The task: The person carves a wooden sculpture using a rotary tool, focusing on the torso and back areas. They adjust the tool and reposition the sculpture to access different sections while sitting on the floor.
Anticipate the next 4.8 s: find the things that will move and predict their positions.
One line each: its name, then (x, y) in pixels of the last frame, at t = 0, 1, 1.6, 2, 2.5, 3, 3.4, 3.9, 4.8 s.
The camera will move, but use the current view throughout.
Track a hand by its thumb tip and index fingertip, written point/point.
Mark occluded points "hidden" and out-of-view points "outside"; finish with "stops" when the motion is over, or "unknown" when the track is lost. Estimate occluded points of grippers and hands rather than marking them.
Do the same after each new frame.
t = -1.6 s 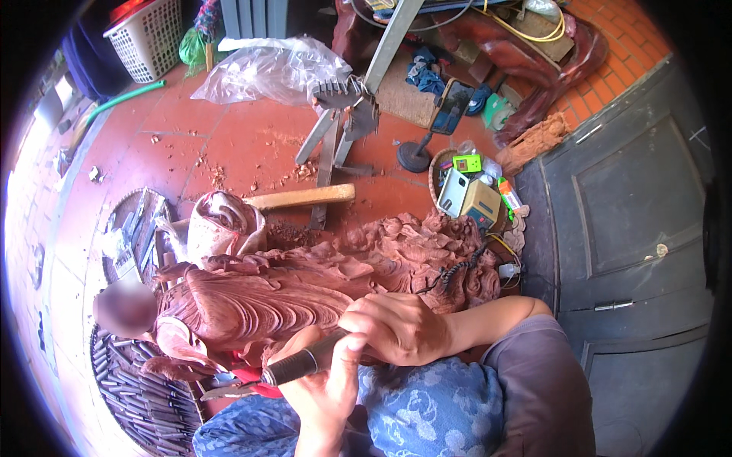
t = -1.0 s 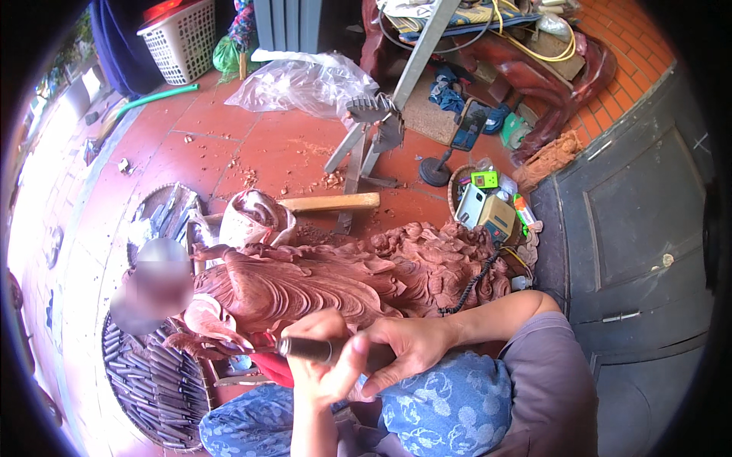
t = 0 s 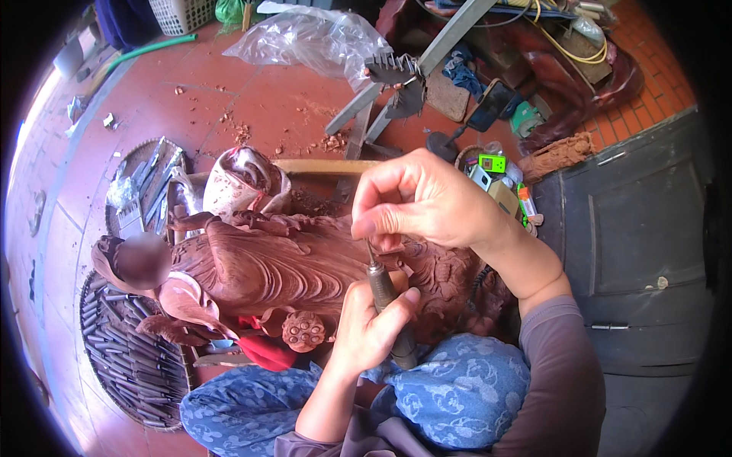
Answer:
gray-green rotary tool: (391, 314) (389, 315) (388, 317) (390, 318) (395, 314) (396, 314) (396, 317) (388, 308) (402, 258)
thin metal carving bit: (371, 250) (426, 103) hidden hidden hidden hidden hidden hidden hidden
ball-tipped burr bit: hidden hidden hidden (418, 77) (437, 100) (371, 246) (367, 251) (362, 249) (352, 208)
left hand: (412, 293)/(399, 311) (409, 296)/(391, 314) (409, 297)/(393, 314) (410, 299)/(400, 316) (420, 301)/(393, 314) (419, 298)/(397, 311) (419, 300)/(398, 311) (405, 286)/(397, 305) (403, 286)/(385, 236)
right hand: (355, 225)/(361, 232) (425, 108)/(430, 109) (413, 80)/(420, 67) (410, 74)/(415, 69) (451, 84)/(440, 84) (372, 219)/(353, 221) (366, 223)/(349, 226) (373, 265)/(351, 225) (431, 290)/(411, 269)

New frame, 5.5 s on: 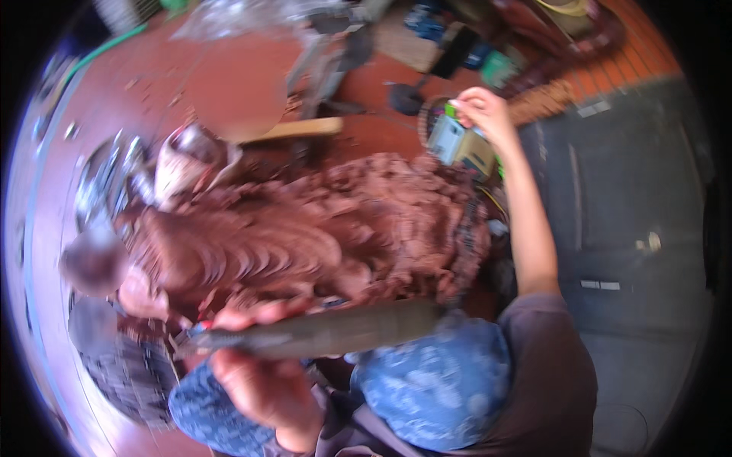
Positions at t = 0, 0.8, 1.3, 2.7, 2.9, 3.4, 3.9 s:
gray-green rotary tool: (326, 331) (334, 298) (337, 286) (186, 279) (179, 272) stops
ball-tipped burr bit: (183, 338) (236, 282) (252, 256) (188, 302) stops
left hand: (209, 369)/(232, 316) (265, 298)/(304, 260) (277, 272)/(318, 232) (300, 325)/(209, 295) (278, 309)/(197, 291) (272, 310)/(192, 292) (280, 296)/(197, 292)
right hand: (454, 101)/(459, 104) (487, 160)/(486, 149) (382, 342)/(282, 262) (197, 281)/(167, 272) (195, 281)/(179, 271) (191, 282)/(178, 267) (189, 284)/(176, 269)

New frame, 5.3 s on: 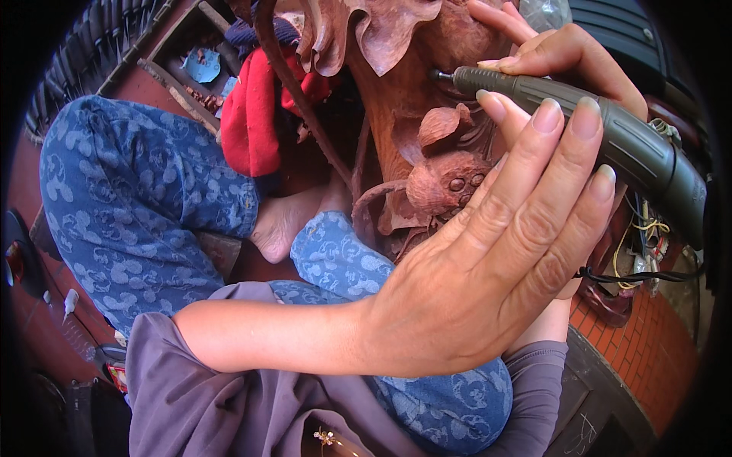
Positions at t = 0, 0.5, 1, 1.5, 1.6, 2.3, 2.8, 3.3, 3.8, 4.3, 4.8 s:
gray-green rotary tool: (595, 120) (589, 108) (604, 134) (594, 109) (592, 109) (595, 155) (569, 201) (561, 174) (575, 194) stops
ball-tipped burr bit: (440, 75) (421, 49) (451, 84) (427, 56) (425, 47) (453, 89) (463, 107) (430, 66) (464, 101) stops
left hand: (541, 258)/(585, 167) (534, 242)/(584, 153) (537, 262)/(587, 177) (535, 244)/(580, 152) (538, 239)/(582, 146) (507, 287)/(581, 185) (526, 298)/(580, 208) (518, 273)/(584, 158) (525, 277)/(584, 178) (528, 278)/(590, 171) (519, 268)/(590, 168)
right hand: (468, 67)/(506, 66) (472, 67)/(510, 62) (488, 81)/(527, 74) (476, 73)/(507, 51) (474, 73)/(505, 49) (498, 107)/(530, 97) (509, 150)/(531, 149) (472, 117)/(497, 105) (493, 133)/(517, 132) (508, 139)/(523, 135) (503, 140)/(520, 130)

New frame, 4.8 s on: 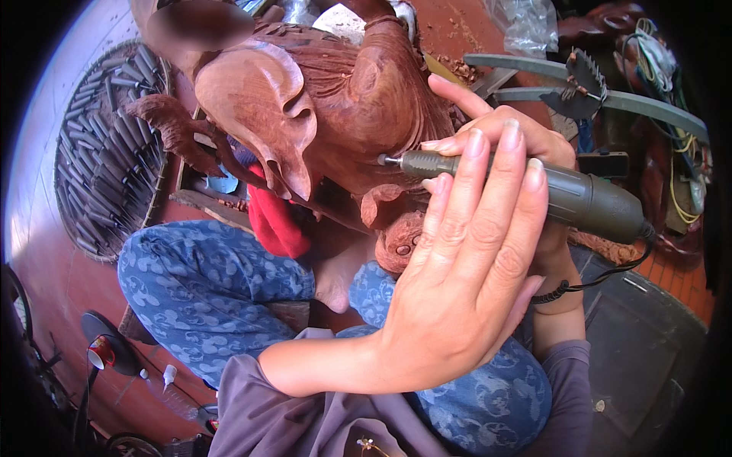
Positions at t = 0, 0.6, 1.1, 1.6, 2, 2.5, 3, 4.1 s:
gray-green rotary tool: (535, 189) (534, 186) (540, 181) (561, 194) (532, 204) (537, 192) (542, 175) (538, 187)
ball-tipped burr bit: (387, 160) (390, 160) (402, 157) (437, 144) (402, 163) (409, 150) (419, 130) (413, 148)
left hand: (514, 279)/(532, 162) (511, 273)/(533, 155) (516, 264)/(545, 157) (530, 286)/(568, 190) (505, 289)/(534, 187) (503, 271)/(534, 169) (511, 255)/(548, 154) (502, 261)/(537, 162)
right hand: (447, 172)/(455, 156) (469, 159)/(458, 148) (473, 166)/(459, 106) (525, 180)/(495, 142) (458, 183)/(465, 172) (467, 162)/(468, 163) (470, 149)/(474, 145) (469, 157)/(469, 154)

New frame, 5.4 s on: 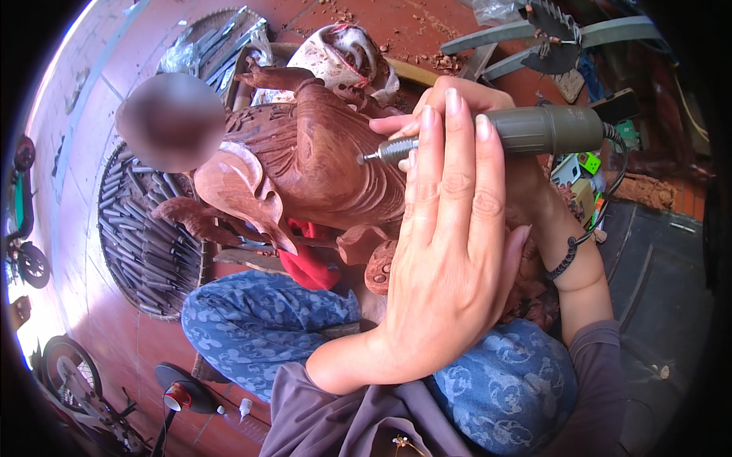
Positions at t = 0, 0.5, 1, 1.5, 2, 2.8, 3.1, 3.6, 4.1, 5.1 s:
gray-green rotary tool: (498, 133) (496, 138) (500, 140) (496, 159) (487, 111) (486, 113) (477, 98) (473, 85) (475, 94) (476, 102)
ball-tipped burr bit: (365, 158) (367, 168) (369, 175) (363, 188) (362, 156) (364, 173) (363, 160) (353, 141) (362, 155) (363, 163)
left hand: (498, 232)/(485, 118) (495, 238)/(483, 127) (492, 239)/(482, 129) (492, 254)/(479, 143) (494, 213)/(479, 100) (505, 254)/(496, 143) (503, 237)/(489, 127) (502, 223)/(486, 110) (501, 234)/(488, 125) (500, 242)/(491, 133)
right hand: (419, 134)/(420, 133) (418, 142)/(422, 146) (425, 151)/(422, 149) (415, 172)/(421, 162) (417, 119)/(413, 118) (398, 147)/(412, 136) (402, 124)/(415, 119) (396, 133)/(408, 107) (404, 130)/(410, 114) (406, 137)/(410, 123)

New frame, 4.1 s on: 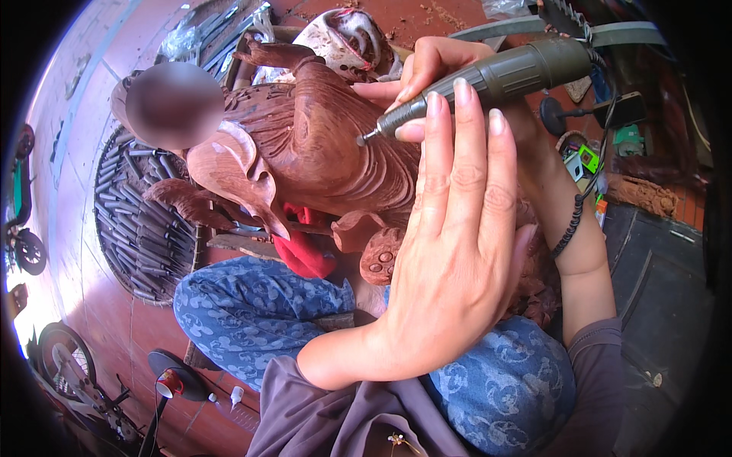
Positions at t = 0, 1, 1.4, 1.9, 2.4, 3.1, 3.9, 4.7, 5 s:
gray-green rotary tool: (486, 81) (487, 89) (490, 88) (483, 73) (487, 83) (453, 32) (457, 34) (424, 42) (455, 40)
ball-tipped burr bit: (365, 137) (366, 145) (367, 144) (363, 130) (368, 143) (327, 94) (336, 104) (313, 112) (337, 105)
right hand: (411, 113)/(417, 98) (413, 120)/(417, 107) (411, 119)/(415, 106) (403, 110)/(411, 89) (414, 118)/(413, 105) (420, 41)/(391, 46) (412, 38)/(388, 47) (411, 44)/(381, 49) (417, 51)/(392, 48)

